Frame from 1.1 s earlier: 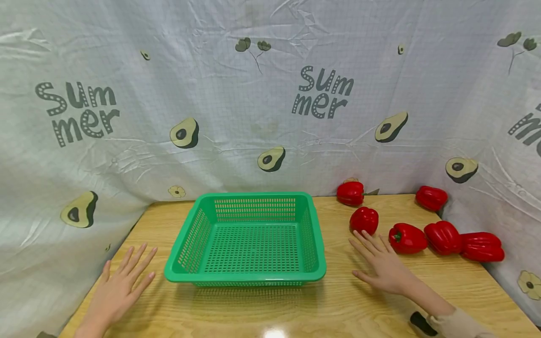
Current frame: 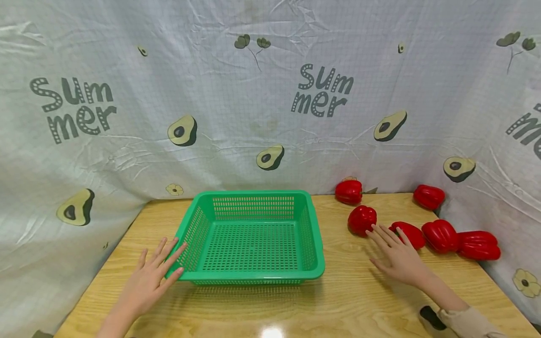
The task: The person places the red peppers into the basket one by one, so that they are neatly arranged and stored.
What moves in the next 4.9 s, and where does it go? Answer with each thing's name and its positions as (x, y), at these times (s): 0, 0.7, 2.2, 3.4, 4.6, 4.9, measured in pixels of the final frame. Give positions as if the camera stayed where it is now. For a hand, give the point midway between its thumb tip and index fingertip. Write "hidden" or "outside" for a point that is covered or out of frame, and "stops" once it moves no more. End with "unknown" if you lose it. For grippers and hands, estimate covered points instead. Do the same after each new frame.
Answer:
red bell pepper: (362, 221) (362, 221) (362, 221) (356, 220) (339, 214) (332, 210)
left hand: (181, 256) (192, 255) stops
right hand: (366, 246) (365, 232) (344, 223) (346, 222) (331, 214) (325, 208)

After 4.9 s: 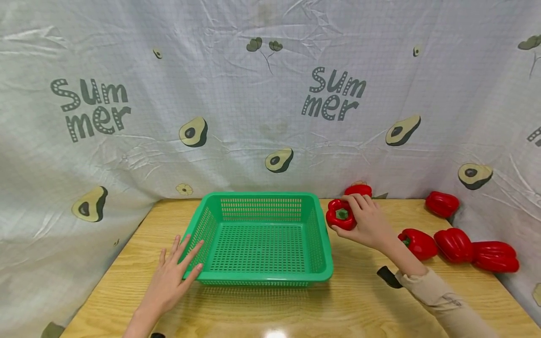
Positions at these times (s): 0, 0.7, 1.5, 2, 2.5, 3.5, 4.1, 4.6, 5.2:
red bell pepper: (341, 215) (319, 207) (299, 214) (296, 219) stops
right hand: (334, 213) (307, 204) (289, 213) (291, 219) (291, 219) (294, 214) (310, 225) (337, 236) (368, 242)

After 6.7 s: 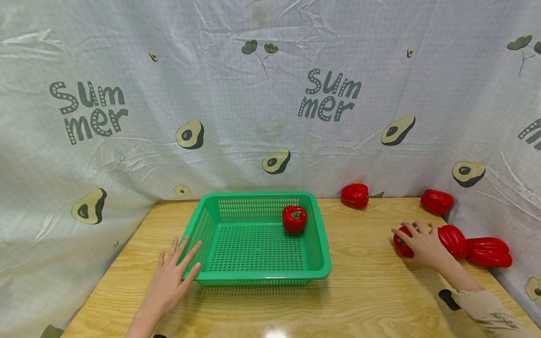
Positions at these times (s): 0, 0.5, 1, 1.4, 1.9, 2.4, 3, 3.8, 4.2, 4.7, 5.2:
red bell pepper: (411, 241) (409, 240) (399, 240) (389, 238) (370, 233) (347, 227) (324, 222) (304, 229) (300, 232) (299, 235) (297, 238)
right hand: (394, 245) (396, 243) (385, 241) (377, 238) (356, 232) (334, 227) (313, 222) (291, 230) (288, 234) (288, 236) (288, 240)

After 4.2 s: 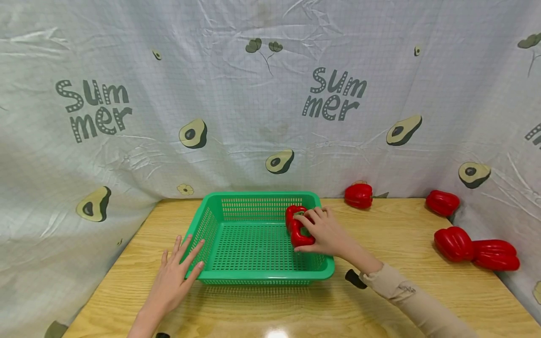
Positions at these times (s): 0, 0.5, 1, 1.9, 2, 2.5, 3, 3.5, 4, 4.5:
right hand: (291, 234) (291, 236) (291, 240) (291, 244) (291, 244) (293, 243) (298, 239) (312, 241) (332, 244) (359, 246)

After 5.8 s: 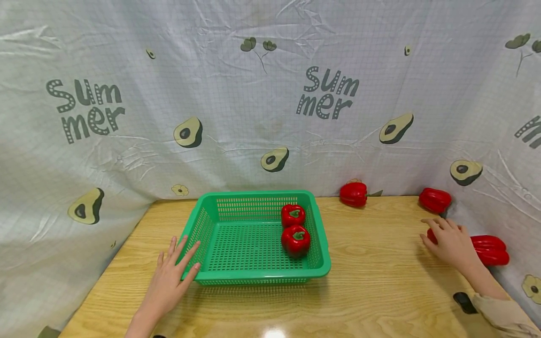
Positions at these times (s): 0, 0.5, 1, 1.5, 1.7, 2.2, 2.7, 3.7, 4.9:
red bell pepper: (445, 240) (445, 240) (445, 240) (443, 239) (441, 239) (440, 238) (432, 234) (399, 223) (344, 215)
right hand: (419, 230) (429, 229) (429, 228) (427, 231) (426, 231) (425, 236) (417, 234) (387, 223) (333, 217)

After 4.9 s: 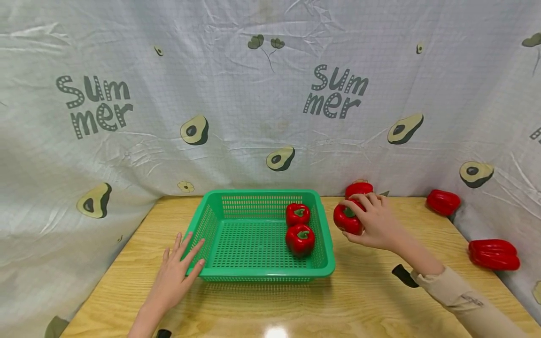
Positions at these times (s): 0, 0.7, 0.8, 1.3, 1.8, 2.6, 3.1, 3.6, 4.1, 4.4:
red bell pepper: (350, 217) (327, 215) (324, 214) (305, 200) (282, 194) (266, 211) (272, 215) stops
right hand: (339, 218) (316, 217) (314, 217) (297, 201) (274, 195) (257, 212) (264, 215) (265, 217) stops

